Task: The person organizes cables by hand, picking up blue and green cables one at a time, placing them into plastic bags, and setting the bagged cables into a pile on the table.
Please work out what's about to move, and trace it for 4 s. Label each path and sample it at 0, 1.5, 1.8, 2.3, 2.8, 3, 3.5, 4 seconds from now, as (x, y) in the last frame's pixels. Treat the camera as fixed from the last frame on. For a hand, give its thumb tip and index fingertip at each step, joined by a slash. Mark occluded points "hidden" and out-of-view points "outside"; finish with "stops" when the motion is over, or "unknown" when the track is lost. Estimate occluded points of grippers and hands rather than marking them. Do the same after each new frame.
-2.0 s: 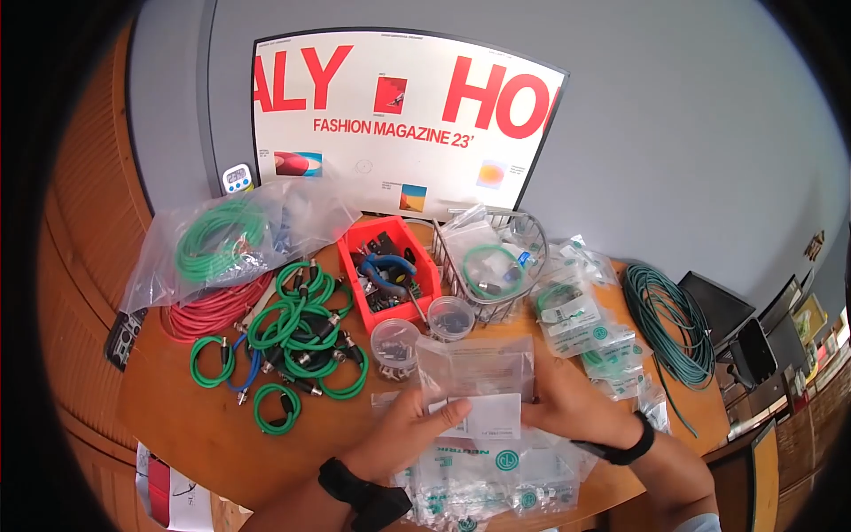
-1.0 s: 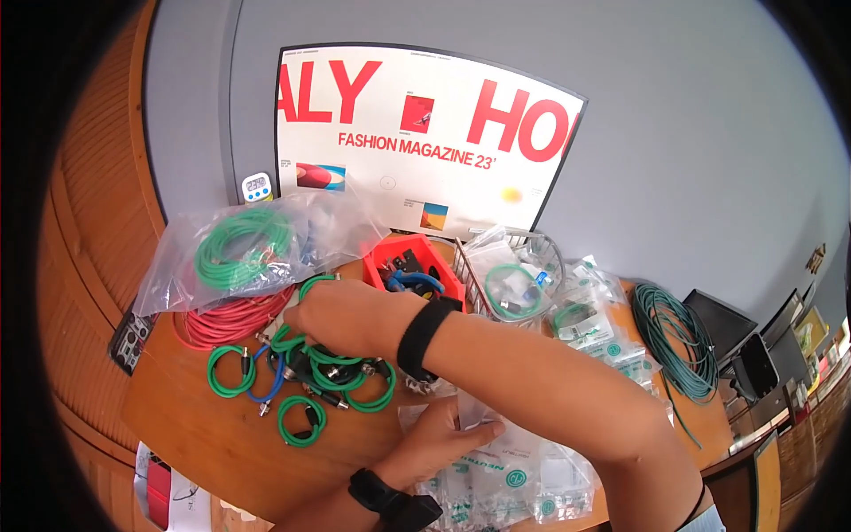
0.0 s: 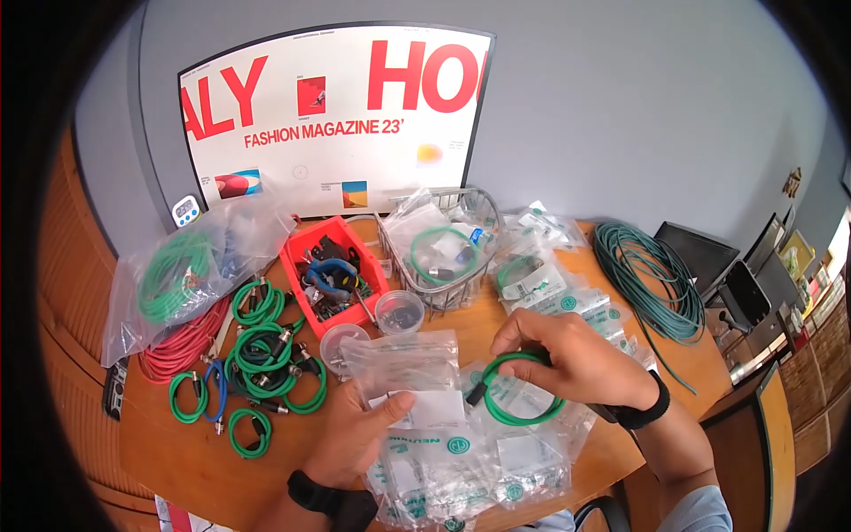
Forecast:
clear plastic bag with white barcode label: (415, 392) (423, 396) (425, 396) (438, 417) (424, 404) (421, 404) (424, 408) (402, 411)
coiled green cable with metal connectors: (521, 388) (516, 400) (511, 391) (524, 413) (524, 405) (521, 406) (509, 408) (476, 421)
left hand: (410, 395)/(414, 369) (429, 414)/(423, 378) (434, 418)/(429, 381) (446, 442)/(441, 396) (434, 419)/(425, 384) (435, 418)/(425, 384) (442, 428)/(434, 394) (451, 438)/(451, 403)
right hand: (505, 369)/(505, 346) (488, 400)/(499, 378) (481, 398)/(489, 376) (498, 425)/(504, 399) (497, 402)/(506, 380) (493, 407)/(504, 383) (479, 409)/(488, 363) (432, 413)/(458, 371)

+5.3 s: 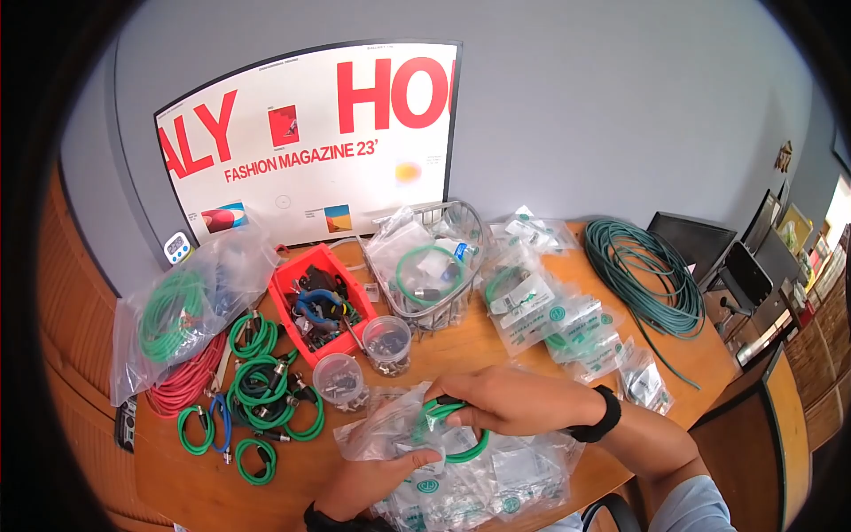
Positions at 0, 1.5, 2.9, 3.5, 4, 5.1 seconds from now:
clear plastic bag with white barcode label: (392, 428) (392, 426) (385, 382) (387, 373) (383, 385) (404, 367)
coiled green cable with metal connectors: (455, 430) (440, 451) (439, 407) (444, 408) (434, 422) (456, 376)
left hand: (442, 455)/(416, 403) (421, 439)/(411, 412) (408, 418)/(369, 374) (385, 414)/(377, 384) (384, 412)/(373, 389) (391, 419)/(355, 373)
right hand: (452, 419)/(433, 393) (432, 419)/(433, 429) (431, 364)/(450, 358) (439, 359)/(453, 366) (429, 376)/(441, 383) (446, 345)/(473, 338)

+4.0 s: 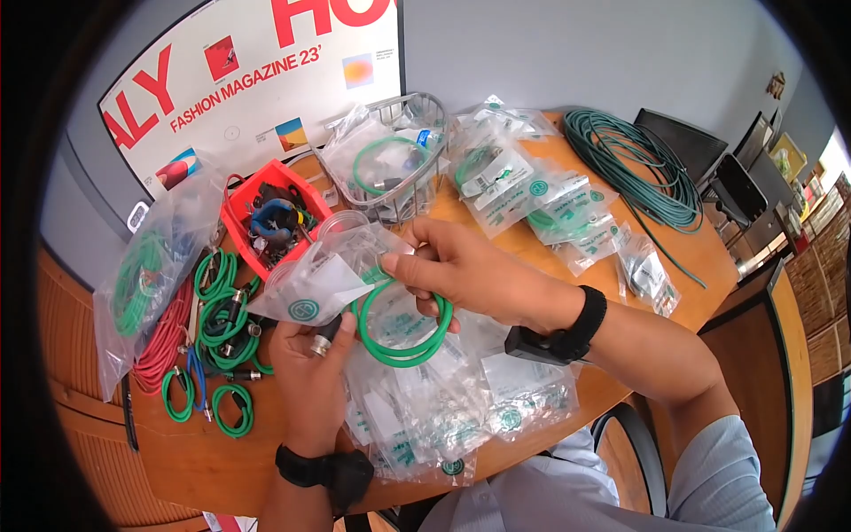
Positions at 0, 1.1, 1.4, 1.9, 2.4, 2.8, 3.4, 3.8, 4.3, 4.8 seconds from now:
clear plastic bag with white barcode label: (326, 277) (344, 245) (367, 262) (402, 255) (417, 333) (405, 310) (509, 370) stops
coiled green cable with metal connectors: (403, 322) (417, 257) (437, 275) (469, 267) (502, 308) (552, 263) (553, 305) (509, 249) (505, 309) (481, 323)
left hand: (344, 319)/(330, 294) (350, 325)/(305, 278) (372, 334)/(351, 296) (367, 336)/(384, 329) (340, 311)/(322, 271) (393, 345)/(347, 267) (519, 349)/(513, 318) (400, 326)/(406, 319) (421, 276)/(436, 310) (428, 273)/(418, 284)
right hand: (383, 259)/(404, 272) (399, 219)/(434, 208) (412, 240)/(444, 219) (445, 217)/(469, 224) (475, 325)/(476, 281) (531, 242)/(523, 231) (552, 261)/(544, 238) (611, 165)/(586, 178) (569, 247)/(530, 240) (533, 345)/(511, 341)

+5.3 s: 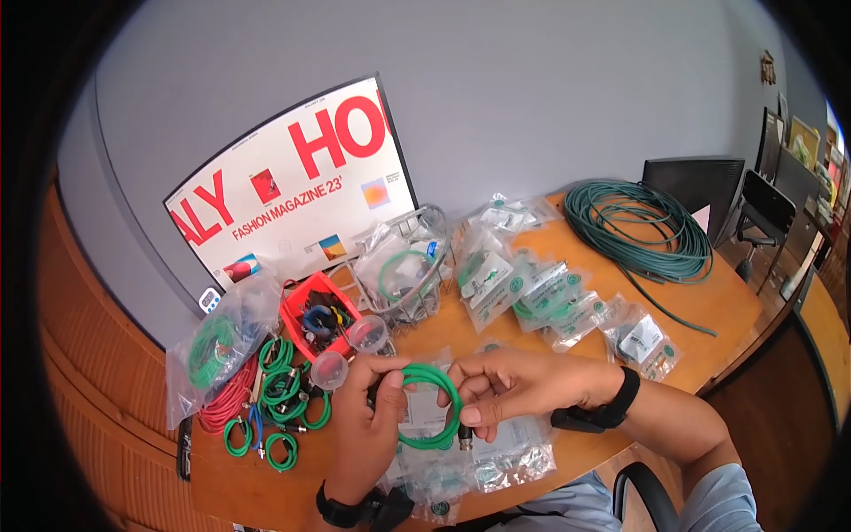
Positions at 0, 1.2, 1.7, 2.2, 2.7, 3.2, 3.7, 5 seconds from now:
coiled green cable with metal connectors: (425, 406) (642, 386) (596, 388) (445, 351) (452, 338) (435, 361) (455, 345) (468, 433)
clear plastic bag with green print and label: hidden (534, 380) (463, 391) (387, 386) (368, 352) (399, 345) (395, 330) (430, 374)
left hand: (398, 374)/(402, 366) (517, 379)/(523, 352) (435, 383)/(449, 368) (382, 389)/(381, 371) (364, 361)/(356, 352) (399, 343)/(398, 341) (396, 359)/(380, 333) (403, 394)/(397, 371)
right hand: (462, 415)/(448, 408) (635, 369)/(629, 382) (596, 380)/(571, 379) (440, 340)/(420, 343) (449, 328)/(431, 325) (440, 347)/(419, 345) (455, 333)/(435, 335) (469, 408)/(449, 399)

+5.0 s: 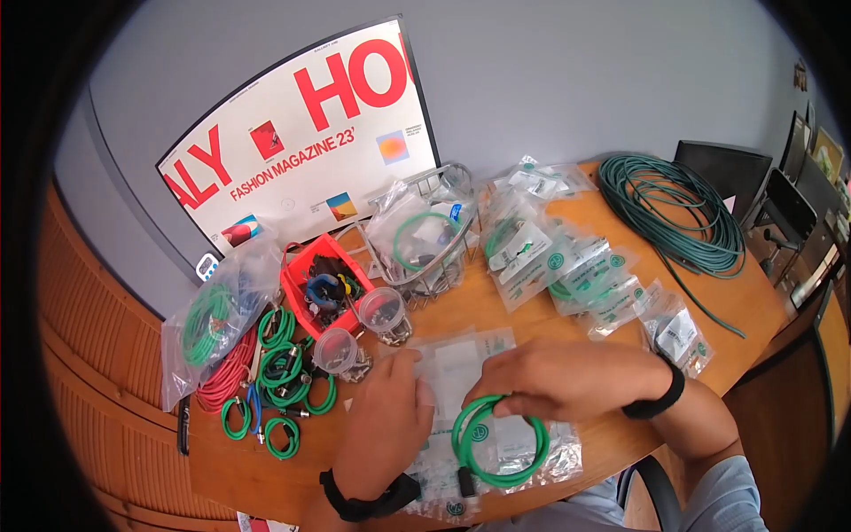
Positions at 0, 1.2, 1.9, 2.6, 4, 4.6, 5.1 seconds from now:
coiled green cable with metal connectors: (500, 442) (477, 363) (493, 341) (482, 347) (472, 327) (486, 326) (484, 330)
clear plastic bag with green print and label: (459, 370) (439, 323) (431, 316) (428, 331) (427, 329) (449, 344) (443, 346)
left hand: (422, 387)/(416, 359) (448, 383)/(436, 346) (412, 396)/(414, 381) (448, 365)/(456, 327) (475, 389)/(475, 359) (397, 361)/(419, 346) (415, 369)/(427, 353)
right hand: (503, 413)/(480, 400) (492, 329)/(479, 285) (508, 313)/(504, 308) (494, 321)/(492, 305) (493, 305)/(495, 277) (505, 300)/(503, 278) (506, 306)/(503, 287)

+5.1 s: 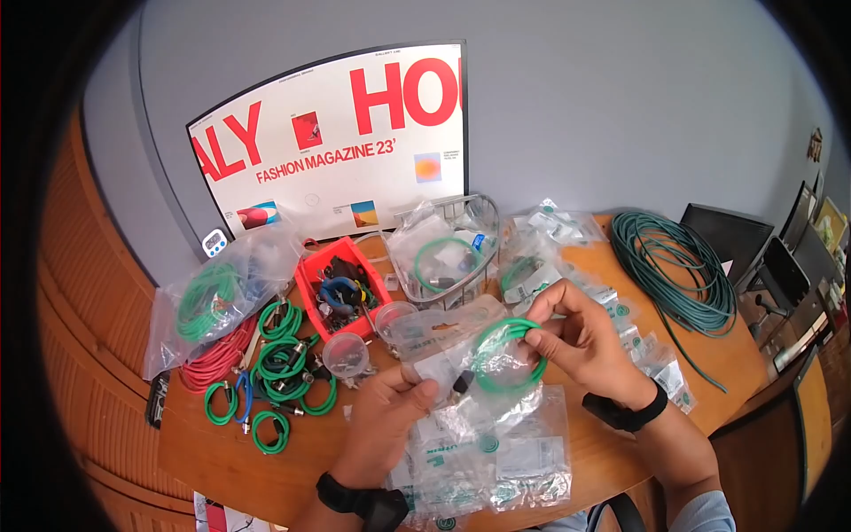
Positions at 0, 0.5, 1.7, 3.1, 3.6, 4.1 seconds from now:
coiled green cable with metal connectors: (507, 356) (504, 336) (491, 359) (618, 389) (615, 396) (615, 396)
clear plastic bag with green print and label: (463, 366) (460, 354) (458, 354) (608, 388) stops
left hand: (435, 384)/(446, 371) (414, 373)/(430, 376) (461, 376)/(456, 362) (489, 424)/(501, 397) (485, 425)/(492, 398) (443, 504)/(459, 454)
right hand: (531, 337)/(532, 319) (526, 322)/(529, 305) (507, 332)/(517, 310) (628, 363)/(627, 353) (651, 382)/(642, 366) (526, 496)/(513, 453)

